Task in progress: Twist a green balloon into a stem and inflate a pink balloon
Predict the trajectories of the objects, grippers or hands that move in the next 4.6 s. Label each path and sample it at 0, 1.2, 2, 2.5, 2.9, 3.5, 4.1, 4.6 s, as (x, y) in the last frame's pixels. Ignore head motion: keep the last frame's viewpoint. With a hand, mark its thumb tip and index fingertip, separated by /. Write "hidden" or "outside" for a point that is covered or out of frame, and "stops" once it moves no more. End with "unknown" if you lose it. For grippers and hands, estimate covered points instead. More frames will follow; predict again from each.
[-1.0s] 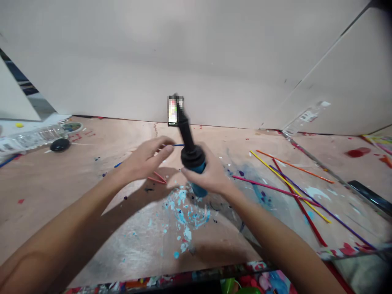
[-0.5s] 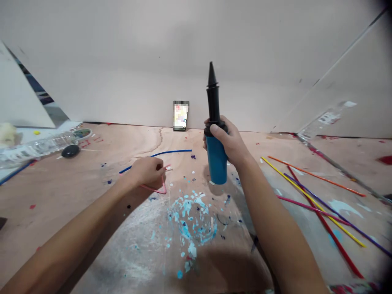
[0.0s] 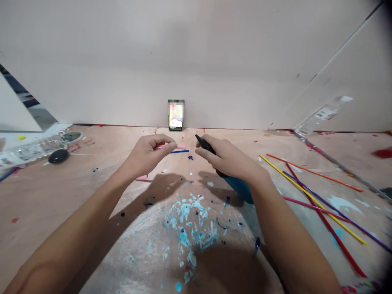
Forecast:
blue and black balloon pump: (230, 176) (224, 190) (196, 190) (178, 206) (171, 245) (170, 251) (174, 258) (177, 244)
long pink balloon: (147, 178) (165, 158) (167, 162) hidden hidden hidden hidden hidden
left hand: (177, 145)/(175, 150) (181, 162)/(177, 163) (174, 127)/(182, 123) (186, 119)/(190, 125) (171, 137)/(178, 143) (175, 152)/(189, 157) (186, 167)/(196, 176) (179, 170)/(183, 167)
right hand: (197, 150)/(199, 150) (187, 167)/(174, 161) (180, 127)/(178, 131) (191, 132)/(192, 131) (177, 164)/(179, 153) (201, 164)/(196, 154) (201, 177)/(197, 179) (194, 179)/(212, 188)

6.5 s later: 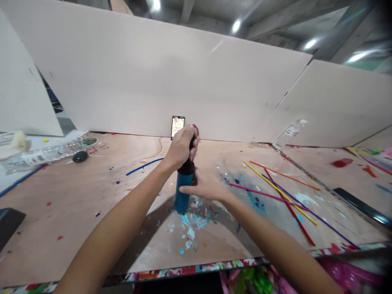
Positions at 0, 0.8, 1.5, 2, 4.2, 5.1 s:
blue and black balloon pump: (186, 176) (163, 188) (189, 192) (183, 193) (158, 236) (181, 224)
long pink balloon: (196, 131) (125, 176) (113, 141) (131, 140) (106, 89) (102, 95)
left hand: (192, 124)/(193, 134) (127, 135)/(127, 142) (134, 126)/(140, 131) (160, 155)/(160, 159) (149, 150)/(148, 154) (160, 150)/(162, 156)
right hand: (182, 186)/(183, 173) (175, 215)/(171, 186) (211, 215)/(196, 200) (198, 202)/(188, 198) (174, 273)/(167, 238) (200, 242)/(178, 228)

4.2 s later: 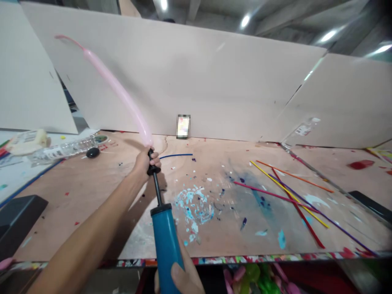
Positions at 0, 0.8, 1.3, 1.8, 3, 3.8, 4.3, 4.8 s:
blue and black balloon pump: (163, 222) (185, 212) (165, 234) (179, 222) (230, 195) stops
long pink balloon: (116, 86) (113, 91) (105, 90) (109, 123) (318, 129) (271, 147) (206, 171) (191, 159)
left hand: (155, 144)/(154, 148) (166, 144)/(168, 150) (152, 143)/(152, 149) (167, 158)/(169, 165) (182, 186)/(176, 193) (174, 184)/(170, 192) (173, 183)/(169, 192) (147, 160)/(146, 169)
right hand: (178, 254)/(172, 226) (202, 229)/(181, 217) (180, 273)/(172, 238) (194, 233)/(173, 229) (219, 151)/(219, 153) (210, 158)/(210, 161) (203, 159)/(203, 163) (217, 153)/(219, 170)

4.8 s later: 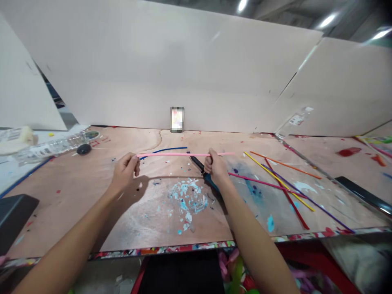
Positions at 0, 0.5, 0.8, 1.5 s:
long pink balloon: (183, 154) (142, 215) (167, 210) (165, 203)
left hand: (138, 157)/(138, 166) (138, 179)/(133, 192) (150, 182)/(157, 191) (105, 185)/(107, 197)
right hand: (209, 147)/(212, 163) (177, 195)/(179, 172) (171, 203)/(171, 207) (224, 216)/(229, 228)

